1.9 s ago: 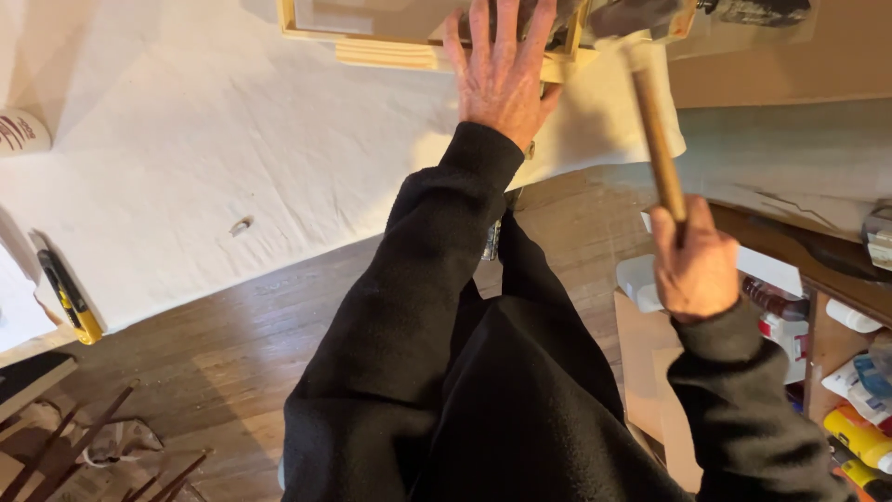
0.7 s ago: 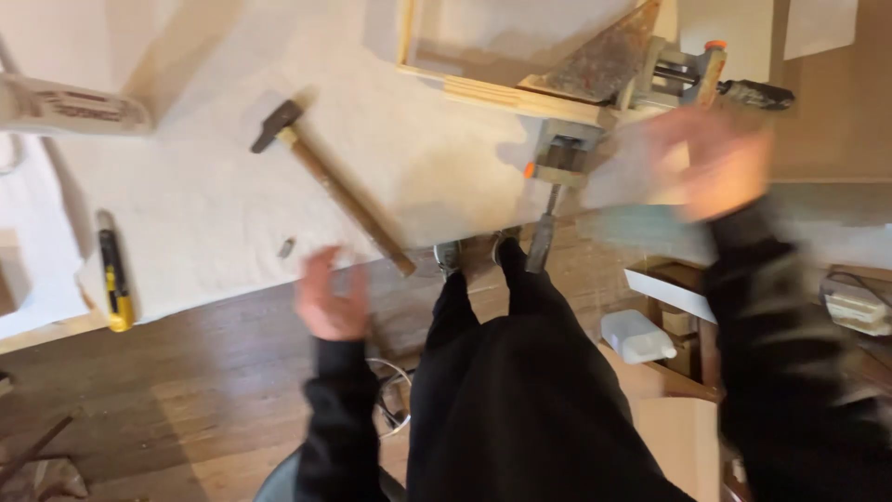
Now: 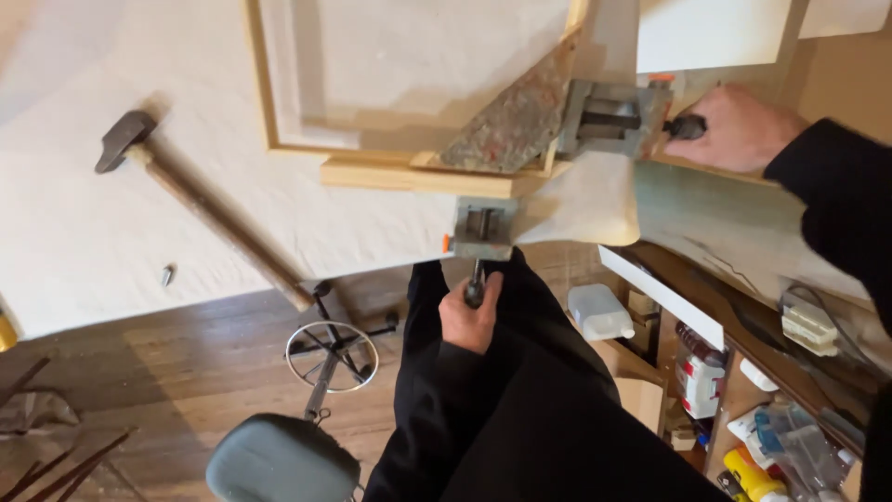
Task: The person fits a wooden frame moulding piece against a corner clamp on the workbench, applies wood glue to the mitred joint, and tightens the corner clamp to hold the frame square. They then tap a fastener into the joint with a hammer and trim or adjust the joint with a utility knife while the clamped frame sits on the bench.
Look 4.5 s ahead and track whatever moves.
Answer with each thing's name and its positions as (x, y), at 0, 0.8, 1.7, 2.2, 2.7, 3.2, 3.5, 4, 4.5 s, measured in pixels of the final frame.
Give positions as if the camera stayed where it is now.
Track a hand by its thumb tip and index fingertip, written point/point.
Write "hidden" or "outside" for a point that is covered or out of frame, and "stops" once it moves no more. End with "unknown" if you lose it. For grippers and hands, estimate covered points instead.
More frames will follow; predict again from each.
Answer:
paint-stained triangular plate: (519, 123) (519, 123) (519, 123) (519, 123) (519, 123) (519, 123) (519, 123) (536, 104) (420, 66)
short wooden moulding piece: (425, 179) (425, 179) (425, 179) (425, 179) (425, 179) (425, 179) (393, 176) (424, 200) (424, 200)
corner clamp screw with black handle: (686, 127) (723, 116) (722, 106) (725, 111) (720, 111) (719, 105) (736, 107) stops
corner clamp screw with black handle: (474, 291) (485, 290) (491, 300) (490, 314) (487, 306) (494, 310) (499, 314) (511, 321) (511, 321)
left hand: (498, 285)/(484, 306) (504, 305)/(475, 292) (484, 306)/(488, 295) (473, 307)/(509, 312) (507, 322)/(485, 317) (498, 259)/(460, 241) (507, 180)/(457, 128) (531, 166)/(486, 99) (469, 141)/(445, 105)
right hand: (672, 153)/(694, 156) (746, 66)/(737, 156) (737, 103)/(750, 87) (738, 132)/(738, 104) (745, 95)/(724, 122) (763, 88)/(759, 65) (786, 69)/(783, 57) (760, 68)/(761, 53) (596, 177)/(594, 166)

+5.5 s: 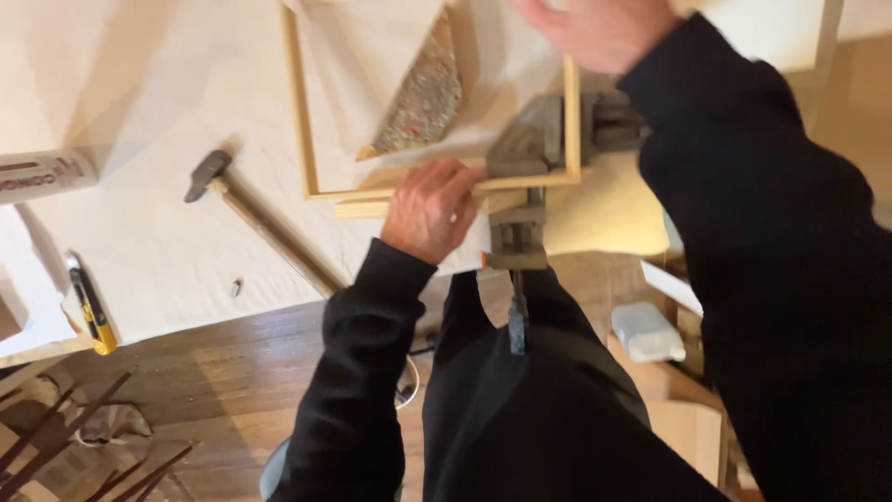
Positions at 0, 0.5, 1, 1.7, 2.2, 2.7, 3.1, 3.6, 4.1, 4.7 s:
rectangular wooden frame: (432, 84) (427, 80) (384, 33) (467, 80) (457, 71) (470, 67) stops
short wooden moulding piece: (374, 209) (374, 209) (374, 209) (374, 209) (374, 209) (374, 209) (374, 209) (374, 209) (374, 209) (518, 188)
yellow and black utility knife: (91, 307) (91, 307) (91, 307) (91, 307) (91, 307) (91, 307) (68, 311) (339, 348) (676, 295) (659, 251)
left hand: (467, 194)/(480, 178) (430, 195)/(447, 189) (287, 120)/(278, 67) outside outside (319, 114)/(312, 101) (150, 273)/(89, 264) (367, 332)/(340, 278) (578, 229)/(593, 198) (569, 204)/(587, 194)

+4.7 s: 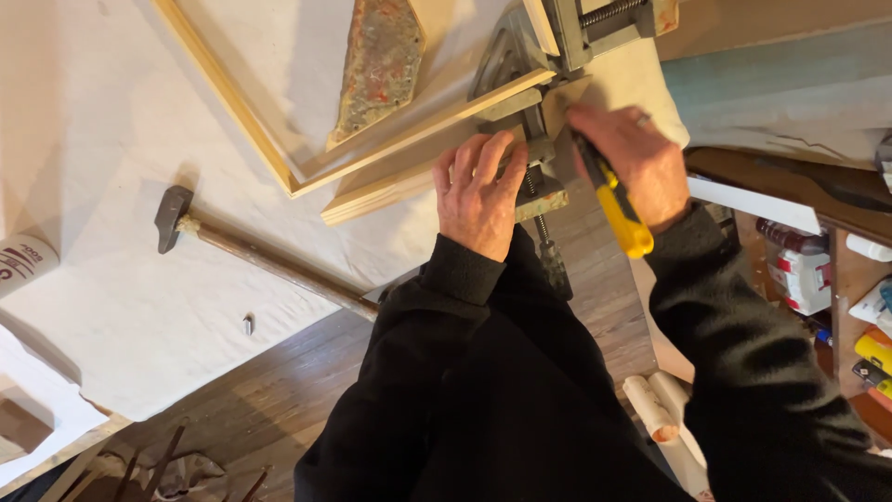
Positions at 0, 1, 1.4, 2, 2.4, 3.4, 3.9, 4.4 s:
rectangular wooden frame: (355, 56) (355, 56) (355, 56) (355, 56) (355, 56) hidden (378, 57) (380, 66)
short wooden moulding piece: (415, 181) (407, 179) (408, 178) (405, 180) (446, 187) stops
yellow and black utility knife: (613, 195) (598, 197) (615, 201) (709, 184) (458, 303) (154, 357) stops
left hand: (513, 167)/(526, 150) (511, 154)/(523, 151) (512, 154)/(522, 153) (516, 170)/(519, 142) (433, 310)/(424, 313) (317, 219)/(276, 196) (299, 193)/(255, 167) (295, 201)/(261, 168)
right hand: (581, 141)/(569, 119) (568, 142)/(553, 117) (574, 150)/(564, 129) (615, 174)/(605, 141) (474, 275)/(457, 260) unknown

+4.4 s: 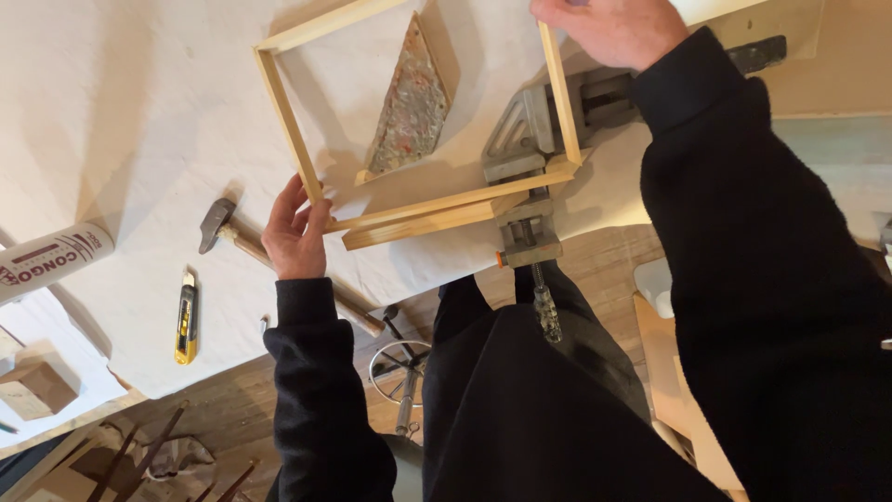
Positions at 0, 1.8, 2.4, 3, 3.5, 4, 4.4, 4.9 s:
rectangular wooden frame: (418, 100) hidden hidden (379, 129) (380, 129) (403, 122) (396, 123) (394, 123)
paint-stained triangular plate: (408, 107) (507, 133) (498, 141) (468, 186) (470, 191) (486, 155) stops
short wooden moulding piece: (443, 219) (443, 219) (443, 219) (430, 234) (433, 233) (448, 234) (478, 221) (458, 229)
left hand: (324, 209)/(300, 176) (478, 154)/(483, 100) (474, 170)/(469, 115) (384, 249)/(398, 213) (384, 249)/(399, 213) (397, 253)/(406, 240) (446, 245)/(454, 244) (396, 224)/(409, 207)

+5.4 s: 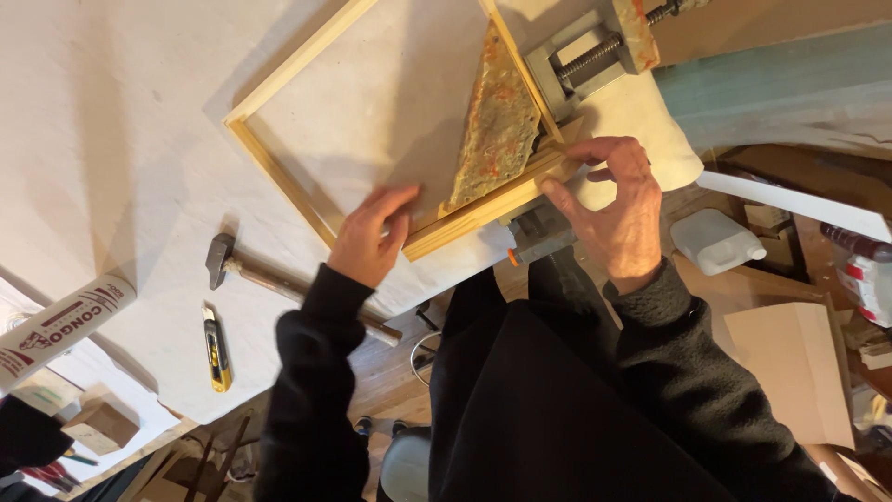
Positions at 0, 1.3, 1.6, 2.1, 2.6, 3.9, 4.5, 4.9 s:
rectangular wooden frame: (394, 125) (371, 115) stops
paint-stained triangular plate: (495, 125) (505, 108) (504, 103) (500, 106) (503, 110) (490, 98) (492, 97) (484, 103)
short wooden moulding piece: (485, 209) (520, 186) (528, 175) (525, 177) (526, 184) (416, 238) stops
corner clamp screw with black handle: outside outside outside outside outside hidden (714, 20) (697, 33)
corner clamp screw with black handle: (569, 300) (573, 297) (574, 302) (569, 307) (564, 309) (547, 312) stops
left hand: (414, 222)/(424, 191) (515, 192)/(530, 178) (518, 195)/(528, 184) (515, 198)/(525, 185) (519, 195)/(526, 188) (535, 197)/(538, 156) (534, 192)/(538, 154) (528, 193)/(533, 157)
right hand: (536, 181)/(573, 152) (580, 312)/(579, 291) (588, 299)/(562, 298) (583, 302)/(565, 294) (579, 308)/(556, 304) outside outside/(722, 21) (738, 24)/(717, 10)

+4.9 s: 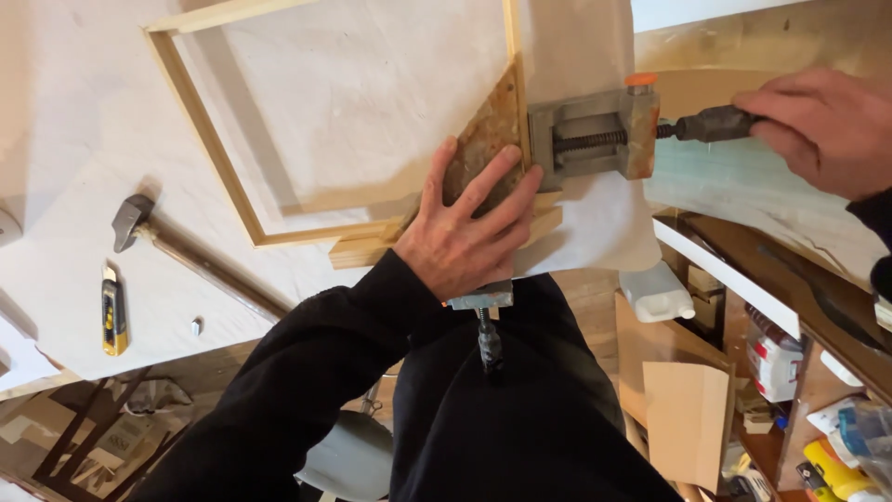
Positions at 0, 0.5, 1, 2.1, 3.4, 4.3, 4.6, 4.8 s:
paint-stained triangular plate: (492, 128) (492, 128) (489, 131) (489, 132) (523, 135) (495, 109) (478, 122) (473, 113)
corner clamp screw with black handle: (725, 123) (733, 118) (737, 112) (725, 107) (718, 119) (693, 103) hidden hidden
corner clamp screw with black handle: (489, 346) (489, 346) (489, 346) (489, 346) (489, 346) (500, 323) (506, 341) hidden
left hand: (511, 233)/(526, 199) (515, 234)/(519, 208) (512, 237)/(527, 199) (512, 242)/(521, 206) (535, 247)/(551, 211) (529, 216)/(520, 181) (515, 223)/(516, 195) (510, 226)/(516, 187)
right hand: (762, 118)/(749, 99) (751, 138)/(749, 96) (754, 109)/(762, 98) (741, 70)/(740, 114) (704, 140)/(716, 122) (505, 309)/(493, 337) (485, 330)/(538, 317) (458, 283)/(526, 236)

